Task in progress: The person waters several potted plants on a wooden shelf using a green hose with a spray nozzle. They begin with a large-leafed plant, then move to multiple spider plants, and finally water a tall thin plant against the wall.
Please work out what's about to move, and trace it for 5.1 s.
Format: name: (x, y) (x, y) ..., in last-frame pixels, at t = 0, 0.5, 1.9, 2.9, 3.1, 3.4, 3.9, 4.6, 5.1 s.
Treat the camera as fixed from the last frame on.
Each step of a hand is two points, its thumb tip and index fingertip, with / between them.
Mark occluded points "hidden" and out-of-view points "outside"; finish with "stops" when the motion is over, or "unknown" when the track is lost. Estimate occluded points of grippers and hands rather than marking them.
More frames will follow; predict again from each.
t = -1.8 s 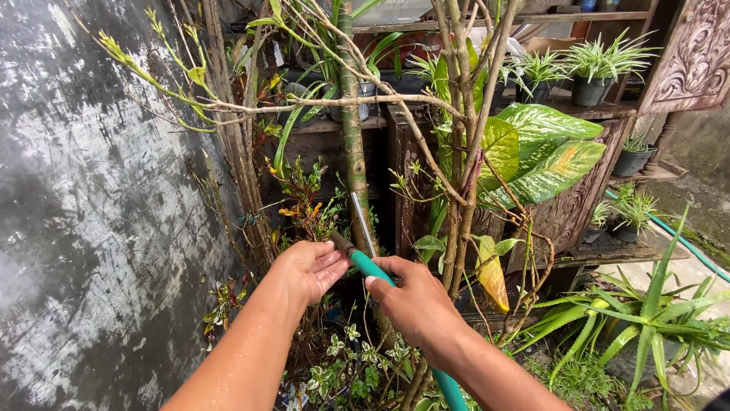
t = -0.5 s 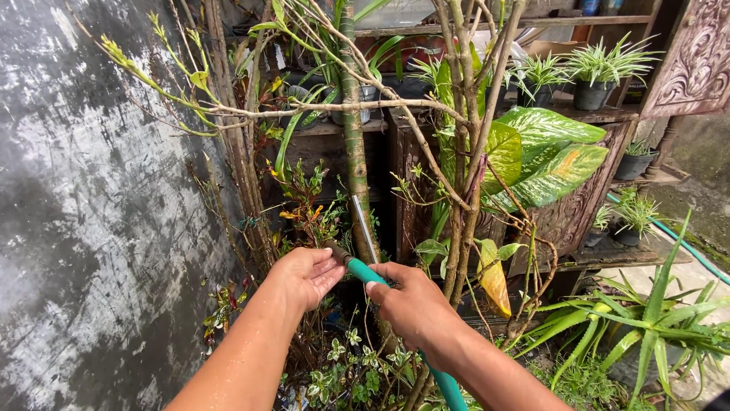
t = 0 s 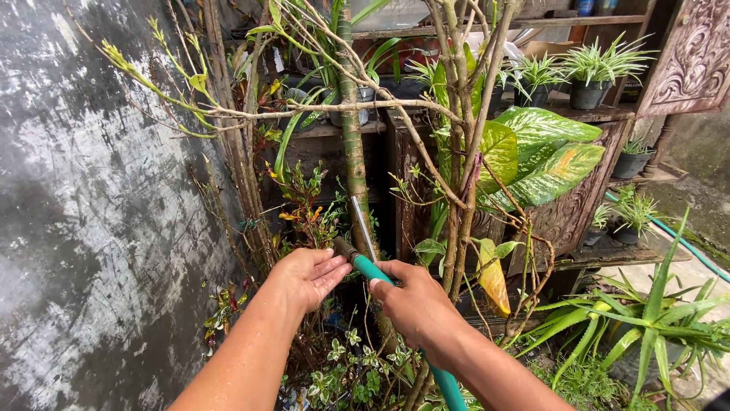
green hose with spray nozzle: (371, 269) (363, 271) (399, 289) (370, 284) (368, 282) (367, 278) (358, 280) (358, 282) (353, 288)
left hand: (329, 254)/(333, 252) (331, 251)/(331, 251) (359, 272)/(363, 272) (335, 272)/(340, 271) (333, 271)/(337, 271) (327, 271)/(331, 272) (324, 268)/(325, 267) (318, 273)/(322, 272) (317, 272)/(317, 272)
right hand: (376, 282)/(364, 273) (370, 282)/(359, 268) (405, 299)/(393, 287) (380, 295)/(364, 279) (376, 293)/(367, 276) (370, 291)/(360, 274) (364, 293)/(355, 276) (364, 295)/(355, 277) (356, 297)/(348, 282)

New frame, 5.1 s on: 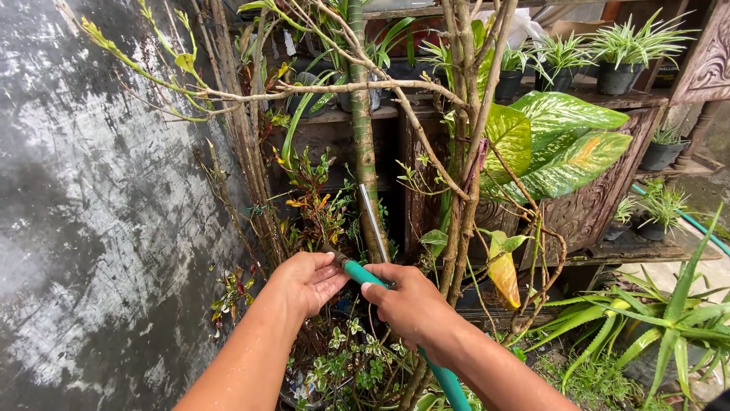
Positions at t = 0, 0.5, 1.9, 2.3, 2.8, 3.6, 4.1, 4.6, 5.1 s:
green hose with spray nozzle: (364, 276) (361, 277) (359, 280) (367, 270) (369, 274) (376, 278) (378, 280) (386, 276) (406, 274)
left hand: (331, 257)/(332, 257) (331, 256)/(331, 255) (329, 258)/(326, 255) (329, 256)/(331, 256) (331, 259)/(336, 262) (351, 259)/(351, 257) (359, 258)/(355, 252) (367, 255)/(366, 253) (357, 254)/(360, 252)
right hand: (367, 286)/(360, 270) (363, 288)/(359, 278) (363, 290)/(362, 277) (372, 281)/(368, 264) (375, 284)/(368, 265) (381, 293)/(374, 274) (384, 300)/(375, 282) (391, 296)/(382, 274) (413, 288)/(409, 271)

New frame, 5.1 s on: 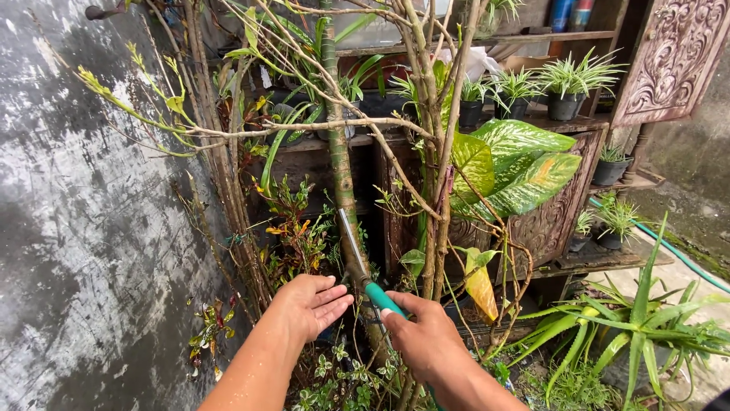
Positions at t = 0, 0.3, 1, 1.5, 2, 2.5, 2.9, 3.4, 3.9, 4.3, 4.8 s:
green hose with spray nozzle: (381, 299) (372, 301) (361, 313) (347, 301) (364, 297) (372, 299) (370, 304) (366, 306) (363, 305) (361, 311) (361, 314)
left hand: (332, 282)/(335, 280) (337, 283)/(339, 281) (334, 282)/(337, 280) (312, 258)/(316, 256) (336, 256)/(343, 262) (352, 262)/(352, 267) (346, 269)/(347, 273) (342, 272)/(342, 273) (333, 263)/(335, 265) (331, 272)/(336, 273) (333, 281)/(328, 271)
right hand: (388, 312)/(383, 296) (377, 317)/(368, 301) (364, 332)/(357, 320) (356, 335)/(353, 339) (373, 327)/(369, 335) (382, 320)/(370, 318) (378, 322)/(365, 316) (376, 325)/(362, 320) (371, 322)/(358, 315) (370, 325)/(355, 323) (368, 326)/(357, 324)

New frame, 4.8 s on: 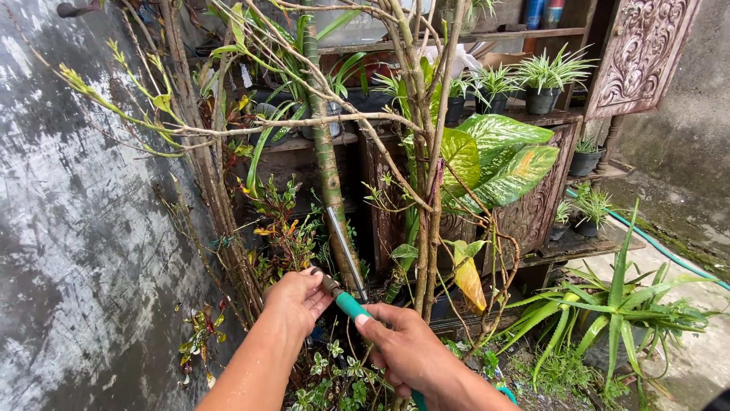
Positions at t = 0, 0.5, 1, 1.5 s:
left hand: (322, 276)/(317, 267) (321, 279)/(316, 276) stops
right hand: (360, 316)/(349, 316) (359, 323)/(350, 322) (368, 315)/(356, 305) (369, 315)/(358, 300)

